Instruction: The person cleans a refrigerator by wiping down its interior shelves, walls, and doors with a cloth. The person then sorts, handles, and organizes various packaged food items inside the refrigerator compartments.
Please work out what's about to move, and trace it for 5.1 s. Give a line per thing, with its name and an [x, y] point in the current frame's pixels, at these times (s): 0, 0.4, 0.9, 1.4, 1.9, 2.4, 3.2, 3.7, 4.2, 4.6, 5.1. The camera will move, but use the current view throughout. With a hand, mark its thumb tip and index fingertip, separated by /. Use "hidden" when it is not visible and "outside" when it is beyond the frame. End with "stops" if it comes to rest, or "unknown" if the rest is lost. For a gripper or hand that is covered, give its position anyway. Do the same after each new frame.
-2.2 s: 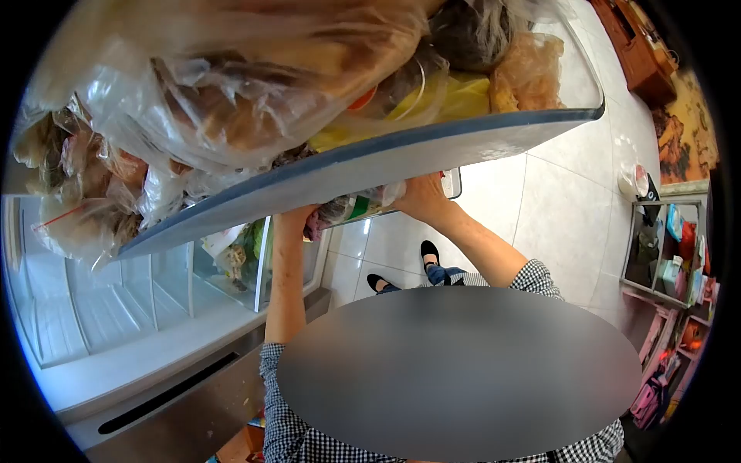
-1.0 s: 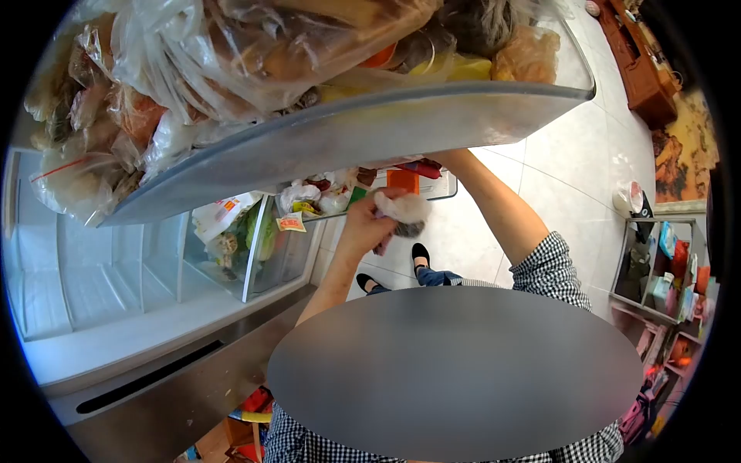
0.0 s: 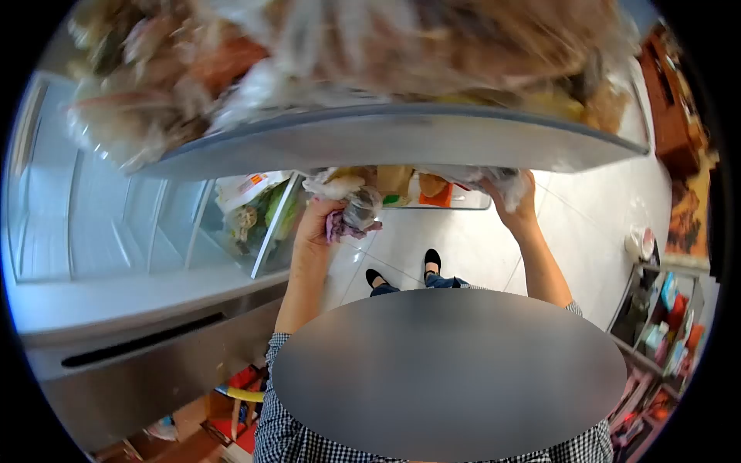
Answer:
purple cleaning cloth: [340, 227] [290, 283] [257, 274] [237, 230] [257, 247] [261, 262] [278, 285] [313, 282] [382, 271] stops
small knotted bag with dark contents: [361, 206] [295, 262] [252, 256] [244, 227] [259, 231] [257, 241] [274, 264] [317, 247] [395, 242] stops
large blue and pink food bag: [477, 181] [364, 208] [267, 182] [280, 168] [272, 166] [276, 168] [275, 166] [253, 179] stops
yellow-brown packet: [345, 185] [283, 242] [247, 239] [251, 225] [254, 215] [232, 224] stops
left hand: [344, 207]/[350, 180] [285, 258]/[271, 245] [251, 260]/[243, 255] [237, 231]/[235, 221] [251, 228]/[242, 218] [252, 247]/[236, 236] [271, 269]/[262, 261] [314, 255]/[309, 240] [385, 245]/[378, 224] [383, 248]/[373, 228] [382, 246]/[372, 226]
right hand: [476, 181]/[488, 157] [415, 223]/[415, 201] [288, 192]/[292, 174] [282, 161]/[290, 144] [277, 163]/[285, 159] [293, 178]/[301, 171] [274, 220]/[278, 199] [317, 262]/[322, 237] [463, 169]/[476, 144] [467, 162]/[470, 152] [442, 138]/[440, 134]

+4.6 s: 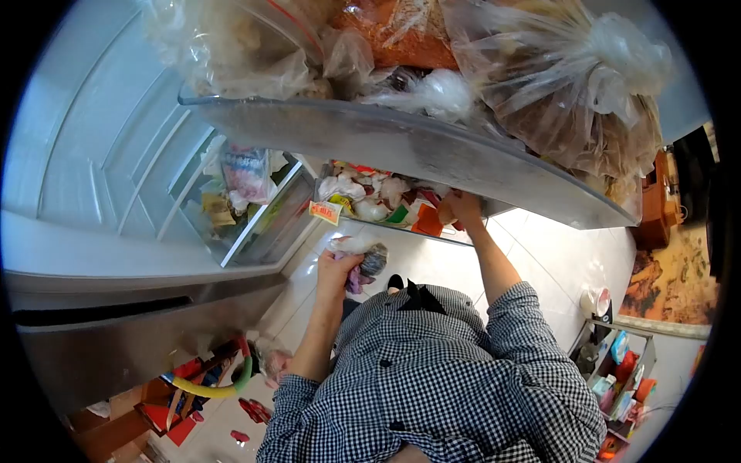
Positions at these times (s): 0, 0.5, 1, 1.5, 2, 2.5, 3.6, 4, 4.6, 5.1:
purple cleaning cloth: [354, 279] [356, 278] [345, 280] [365, 277] [357, 192] [342, 185] [196, 259] [236, 243] [249, 241] [266, 237]
small knotted bag with dark contents: [367, 255] [368, 251] [356, 255] [378, 254] hidden hidden [195, 238] [247, 219] [453, 235] [454, 240]
red sausage stick: hidden hidden [443, 204] [433, 204] [443, 202] [390, 217] [178, 85] [190, 87] stops
translucent zip bag with brown label: hidden hidden hidden [363, 205] [363, 205] [363, 205] [363, 205] [363, 205] [358, 206] [291, 194]
left hand: [361, 255]/[354, 237] [360, 253]/[353, 235] [351, 256]/[348, 240] [371, 255]/[365, 236] [364, 170]/[360, 156] [349, 141]/[346, 124] [182, 242]/[186, 236] [235, 224]/[240, 211] [342, 236]/[353, 213] [261, 198]/[262, 197]
right hand: [443, 199]/[448, 191] [428, 174]/[426, 170] [441, 186]/[447, 172] [436, 211]/[443, 192] [441, 213]/[442, 194] [413, 230]/[408, 211] [192, 95]/[192, 79] [251, 219]/[253, 192] [458, 239]/[451, 225] [458, 243]/[448, 229]

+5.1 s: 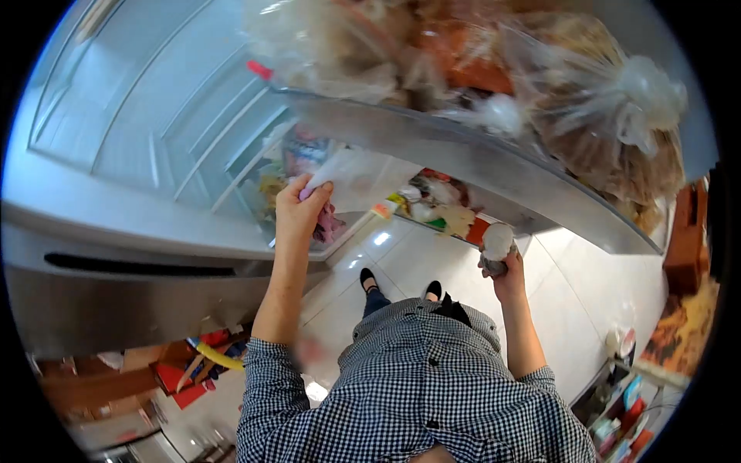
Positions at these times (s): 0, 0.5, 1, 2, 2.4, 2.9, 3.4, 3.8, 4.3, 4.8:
purple cleaning cloth: [326, 220] [192, 162] [192, 101] [252, 199] [243, 230] [336, 217] hidden hidden hidden [351, 229]
small knotted bag with dark contents: [497, 250] [411, 233] [373, 229] [299, 164] [210, 110] [219, 109] stops
translucent zip bag with brown label: [353, 185] [223, 124] [224, 92] [246, 81] stops
cream knotted plastic bag of food: [456, 219] [456, 219] [456, 219] [456, 219] [456, 219] [470, 221] [482, 223] [483, 230] [475, 218] [431, 206]
clear bag of green herbs: hidden hidden hidden hidden hidden hidden hidden hidden [445, 210] [351, 179]
left hand: [327, 184]/[328, 184] [189, 134]/[189, 135] [192, 83]/[196, 81] [248, 178]/[250, 175] [239, 211]/[238, 208] [340, 219]/[341, 200] [389, 214]/[395, 202] [390, 207]/[395, 195] [438, 200]/[442, 185] [349, 195]/[357, 185]
right hand: [500, 253]/[493, 239] [413, 234]/[410, 220] [371, 229]/[371, 214] [288, 161]/[296, 148] [212, 107]/[226, 98] [414, 206]/[420, 189] [495, 209]/[500, 205] [491, 217]/[495, 210] [483, 209]/[484, 201] [435, 187]/[437, 182]

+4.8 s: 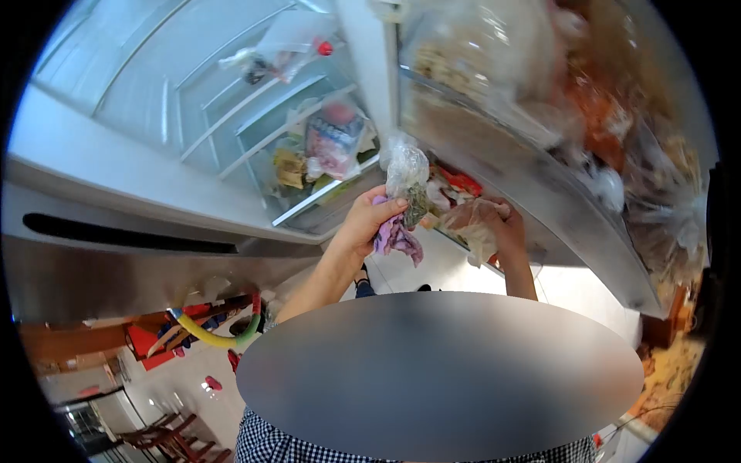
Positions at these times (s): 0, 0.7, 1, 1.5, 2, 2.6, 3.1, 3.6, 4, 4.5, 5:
purple cleaning cloth: [397, 237] [251, 221] [238, 222] [254, 207] [271, 215] [285, 214] [275, 318] [354, 263] [375, 258] [405, 250] [441, 241]
cream knotted plastic bag of food: [472, 226] [273, 86] [225, 86] [204, 89] stops
clear bag of green herbs: [408, 183] [241, 170] [225, 175] [249, 156] [279, 165] [290, 180] [255, 301] hidden hidden hidden hidden
yellow-green food packet: hidden hidden hidden hidden hidden hidden hidden hidden [492, 250] [509, 248] [504, 235]
small round white bag: [452, 225] [452, 225] [452, 225] [452, 225] [452, 225] [452, 225] [452, 225] [452, 225] [460, 223] [469, 221] [459, 222]
left hand: [404, 201]/[409, 190] [244, 195]/[252, 176] [227, 200]/[236, 181] [251, 183]/[252, 171] [265, 188]/[271, 173] [272, 183]/[276, 174] [257, 307]/[268, 302] [352, 244]/[350, 237] [465, 235]/[468, 226] [467, 226]/[462, 217] [450, 209]/[461, 210]
right hand: [483, 208]/[483, 202] [250, 65]/[253, 60] [216, 83]/[218, 65] [267, 155]/[267, 158] [302, 158]/[291, 160] [322, 175]/[313, 178] [444, 214]/[444, 209] [463, 246]/[478, 232] [502, 256]/[503, 252] [526, 247]/[529, 239] [523, 236]/[523, 227]

